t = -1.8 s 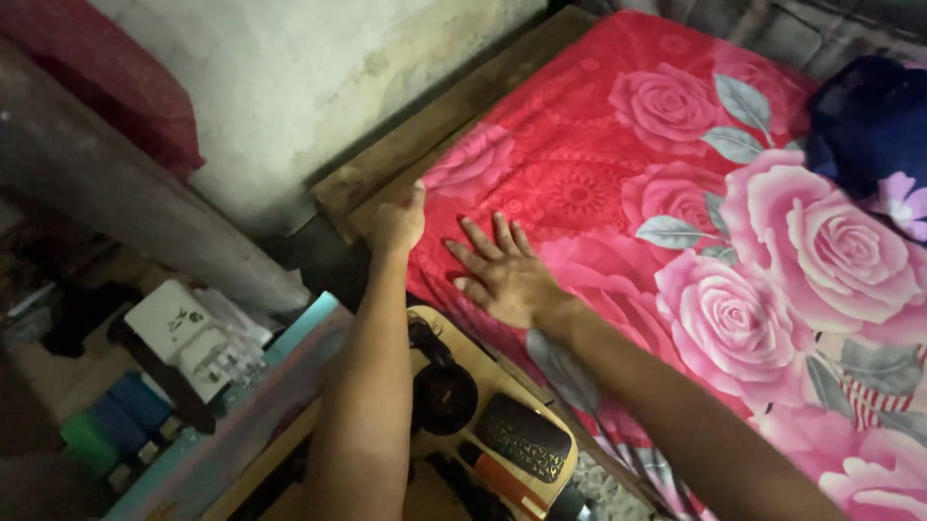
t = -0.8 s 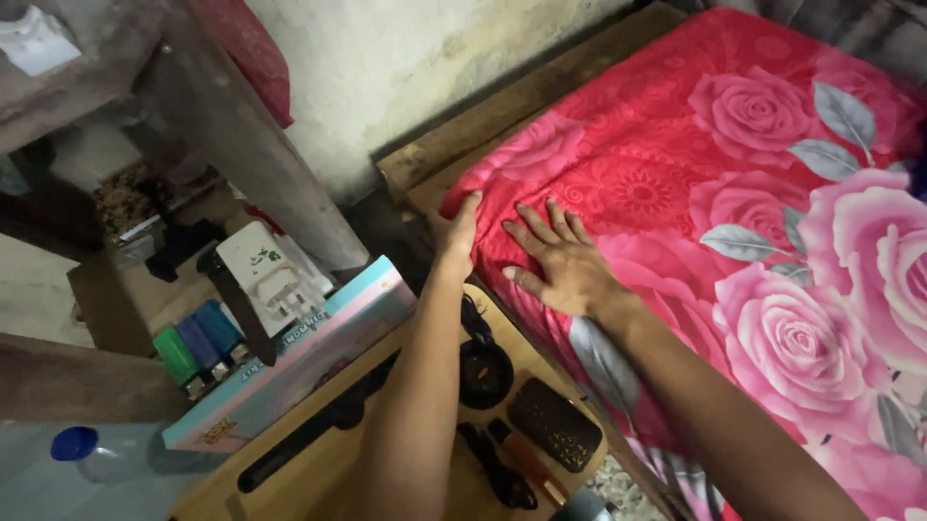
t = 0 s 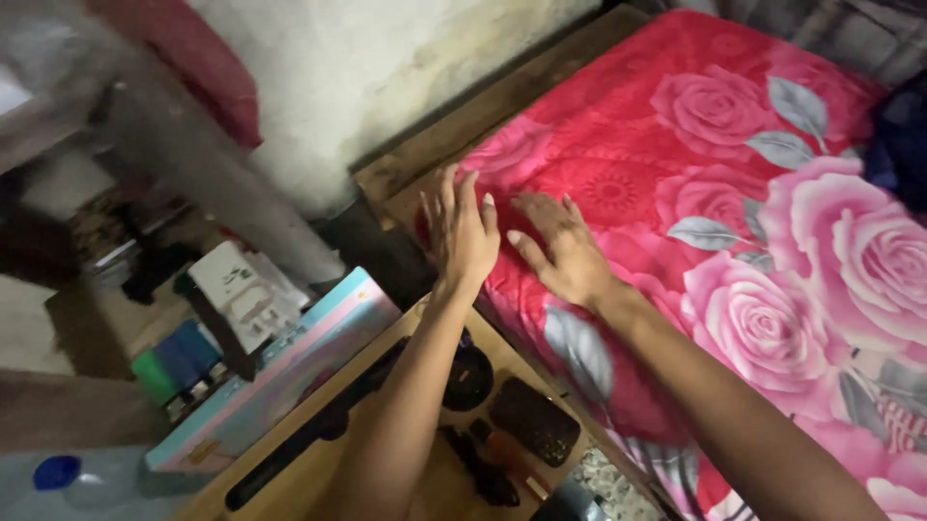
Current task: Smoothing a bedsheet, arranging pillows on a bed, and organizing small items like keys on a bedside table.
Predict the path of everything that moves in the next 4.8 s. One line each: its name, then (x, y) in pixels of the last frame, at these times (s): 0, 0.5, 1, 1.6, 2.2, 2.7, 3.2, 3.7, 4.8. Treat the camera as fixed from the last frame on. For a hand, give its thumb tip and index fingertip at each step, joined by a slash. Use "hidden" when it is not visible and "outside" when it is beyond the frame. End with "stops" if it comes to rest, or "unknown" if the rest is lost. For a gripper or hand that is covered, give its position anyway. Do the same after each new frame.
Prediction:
left hand: (489, 200)/(475, 173) (564, 175)/(553, 168) outside unknown
right hand: (509, 237)/(509, 201) (586, 193)/(583, 163) (863, 66)/(795, 40) unknown

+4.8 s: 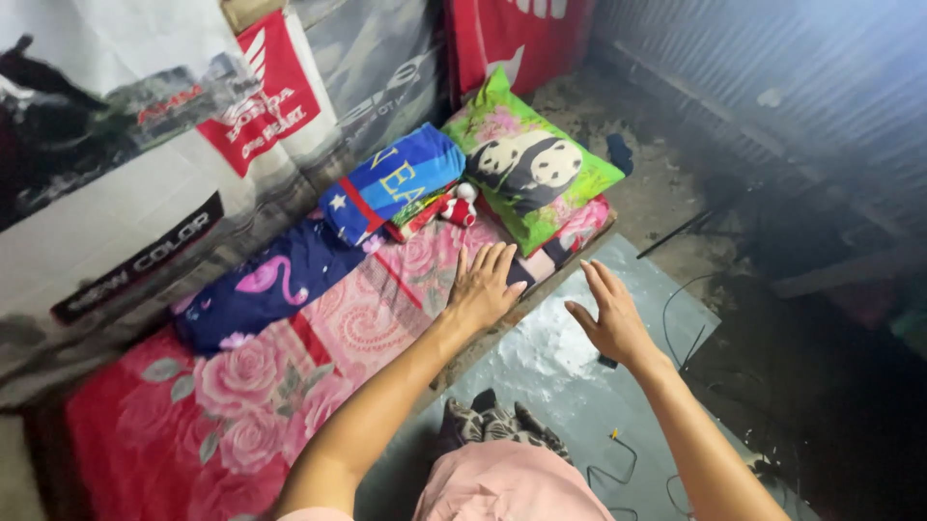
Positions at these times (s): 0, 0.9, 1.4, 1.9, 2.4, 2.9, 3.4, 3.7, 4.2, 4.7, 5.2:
left hand: (524, 285)/(512, 246) (544, 197)/(532, 167) (541, 188)/(525, 170) (537, 181)/(524, 165) (536, 139)/(518, 128) (532, 133)/(518, 121) (529, 136)/(516, 121) (516, 130)/(508, 113) stops
right hand: (564, 304)/(580, 262) (584, 192)/(587, 157) (572, 149)/(568, 119) (542, 147)/(537, 124) (517, 132)/(512, 119) (498, 111)/(493, 101) (510, 119)/(509, 113) (516, 126)/(516, 108) (594, 169)/(609, 174) (566, 172)/(572, 157) (551, 175)/(551, 161)

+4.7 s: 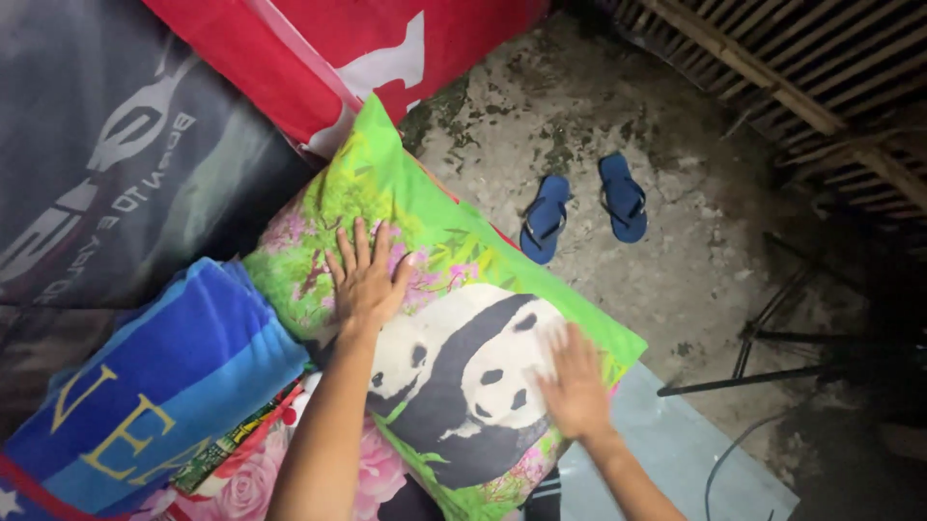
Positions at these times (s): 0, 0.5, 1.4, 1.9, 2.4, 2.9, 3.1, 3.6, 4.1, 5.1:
left hand: (408, 259)/(382, 222) (408, 263)/(380, 225) (546, 510)/(552, 448) outside/(510, 475) outside outside unknown
right hand: (534, 374)/(546, 331) (500, 395)/(496, 354) (554, 398)/(565, 351) (551, 469)/(558, 415) outside outside unknown

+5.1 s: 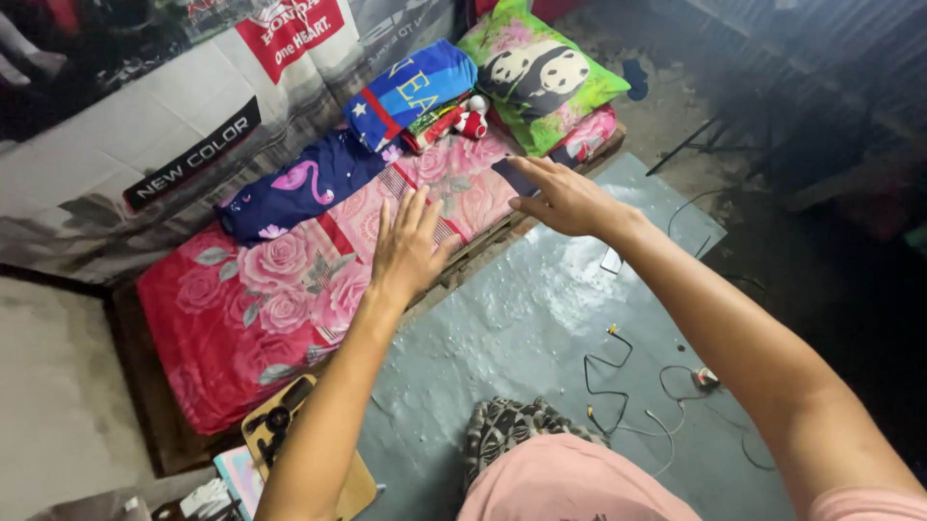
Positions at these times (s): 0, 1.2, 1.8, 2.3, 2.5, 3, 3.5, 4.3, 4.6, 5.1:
metal keychain with black strap: hidden hidden hidden outside outside outside outside outside outside (91, 478)
left hand: (459, 236)/(440, 202) (299, 484)/(261, 457) outside outside outside outside outside outside outside (106, 464)/(107, 446)
right hand: (509, 204)/(508, 157) (365, 462)/(333, 412) (324, 499)/(274, 472) outside/(266, 497) (314, 505)/(274, 484) (258, 500)/(236, 481) outside outside (76, 512)/(95, 509) (134, 461)/(130, 439)

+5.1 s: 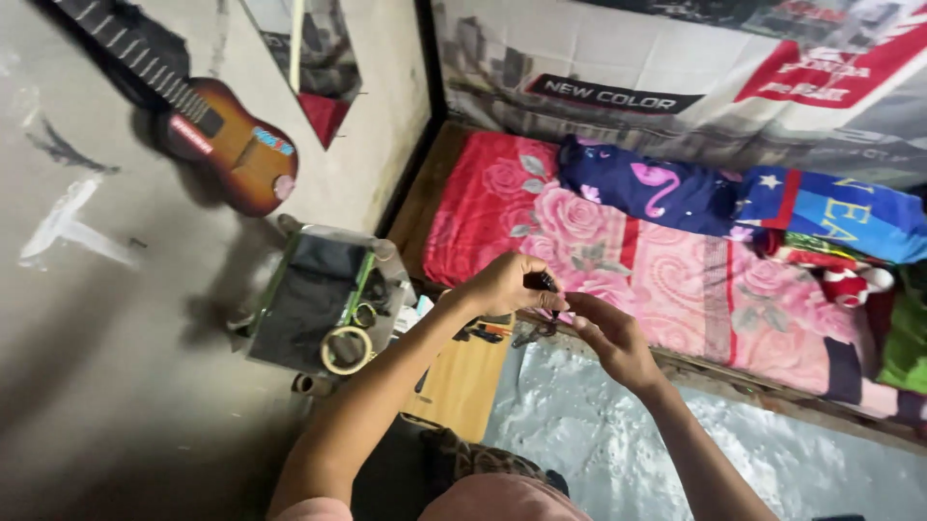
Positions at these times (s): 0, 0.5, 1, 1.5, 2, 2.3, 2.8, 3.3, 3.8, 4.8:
metal keychain with black strap: (550, 307) (699, 342) (712, 346) (704, 356) (642, 329) (577, 330) (509, 334) (485, 354) (466, 396) (435, 406)
left hand: (567, 309)/(562, 292) (712, 328)/(701, 322) (730, 328)/(720, 320) (730, 318)/(733, 311) (622, 282)/(624, 267) (550, 286)/(552, 271) (475, 297)/(470, 288) (438, 329)/(431, 327) (434, 378)/(423, 373) (406, 380)/(398, 377)
right hand: (568, 321)/(563, 298) (686, 341)/(689, 336) (705, 341)/(704, 338) (691, 344)/(681, 351) (650, 363)/(641, 344) (598, 362)/(593, 354) (547, 365)/(543, 362) (523, 367)/(517, 360) (499, 404)/(494, 400) (458, 417)/(455, 412)

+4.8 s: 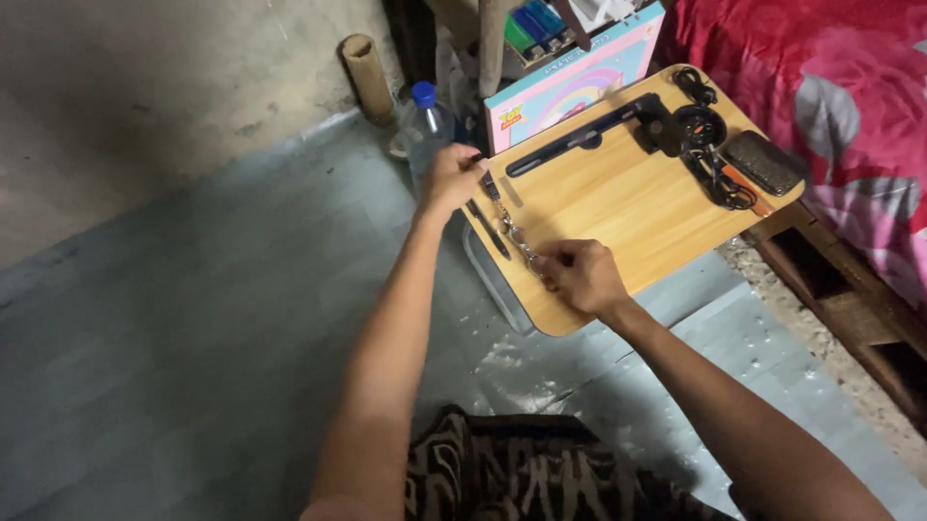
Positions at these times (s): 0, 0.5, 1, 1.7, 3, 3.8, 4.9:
orange stick-shaped tool with black tip: (740, 185) (740, 185) (740, 185) (762, 189) (765, 141) (531, 191) (508, 190)
left hand: (491, 160)/(481, 152) (484, 173)/(479, 166) (496, 148)/(485, 139) (741, 159)/(732, 149) (775, 96)/(758, 94) (507, 158)/(517, 159) (497, 162)/(496, 158)
right hand: (536, 263)/(536, 256) (540, 271)/(533, 264) (571, 246)/(570, 244) (801, 222)/(792, 214) (794, 180)/(815, 167) (552, 228)/(558, 206) (520, 220)/(523, 205)

